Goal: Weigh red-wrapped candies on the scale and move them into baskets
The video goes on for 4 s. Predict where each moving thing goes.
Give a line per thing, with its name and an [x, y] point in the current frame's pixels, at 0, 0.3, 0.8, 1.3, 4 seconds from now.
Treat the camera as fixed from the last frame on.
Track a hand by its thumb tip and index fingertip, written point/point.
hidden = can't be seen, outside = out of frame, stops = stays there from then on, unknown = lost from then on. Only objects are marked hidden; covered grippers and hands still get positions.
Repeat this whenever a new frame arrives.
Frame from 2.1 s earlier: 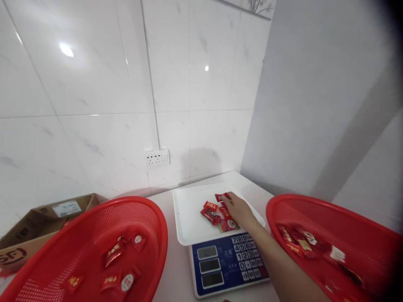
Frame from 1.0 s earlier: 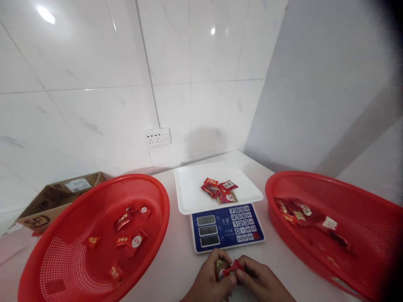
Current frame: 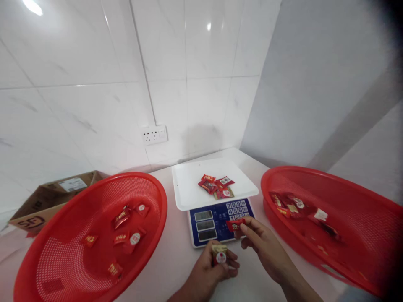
small red-wrapped candy: [237, 226] [253, 252] [248, 229] [244, 209] hidden
red and gold wrapped candy: [219, 255] [223, 251] [223, 209] [207, 187] [207, 187]
left hand: [231, 262]/[224, 251] [231, 259]/[231, 251] [228, 258]/[232, 257] [227, 259]/[232, 256] unknown
right hand: [239, 222]/[236, 224] [248, 226]/[239, 228] [228, 205]/[232, 210] [233, 209]/[228, 192] [219, 177]/[217, 180]

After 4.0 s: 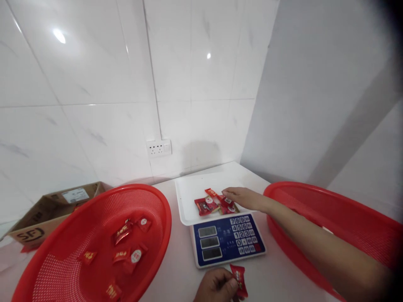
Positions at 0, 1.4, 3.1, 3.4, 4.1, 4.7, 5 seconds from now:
red candy with round white label: hidden [330, 232] [323, 255] [244, 283] [248, 301] [244, 299] [243, 301]
right hand: [223, 192]/[221, 195] [337, 240]/[314, 224] [313, 238]/[321, 245] [240, 272]/[249, 280] [240, 280]/outside [240, 272]/[251, 298] [241, 276]/outside

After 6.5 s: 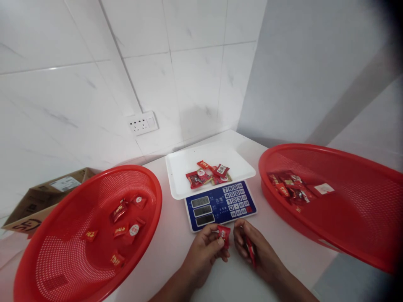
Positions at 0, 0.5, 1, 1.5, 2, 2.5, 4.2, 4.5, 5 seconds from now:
small red-wrapped candy: [223, 237] [224, 241] [227, 241] [227, 242] [225, 244] [226, 245] hidden hidden hidden
red candy with round white label: [250, 250] [245, 262] [247, 263] [246, 264] [248, 270] [248, 270] [231, 244] stops
left hand: [225, 240]/[225, 232] [226, 239]/[219, 241] [226, 238]/[226, 253] [227, 238]/[227, 252] [229, 241]/[228, 256] [230, 241]/[230, 256] [244, 266]/[231, 266] [242, 262]/[229, 255] [238, 250]/[231, 248]
right hand: [242, 223]/[236, 228] [228, 233]/[233, 248] [229, 232]/[233, 246] [229, 232]/[234, 246] [228, 238]/[232, 250] [228, 236]/[234, 252] [229, 230]/[221, 232] [230, 229]/[221, 227] [231, 236]/[221, 223]

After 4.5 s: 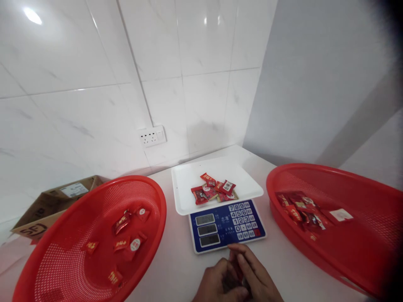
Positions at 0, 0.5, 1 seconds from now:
red candy with round white label: [237, 270] [235, 270] [242, 281]
left hand: [251, 294]/[236, 284] [246, 279]/[238, 276] [249, 288]/[234, 277]
right hand: [237, 253]/[227, 249] [238, 262]/[227, 245] [214, 192]/[208, 182]

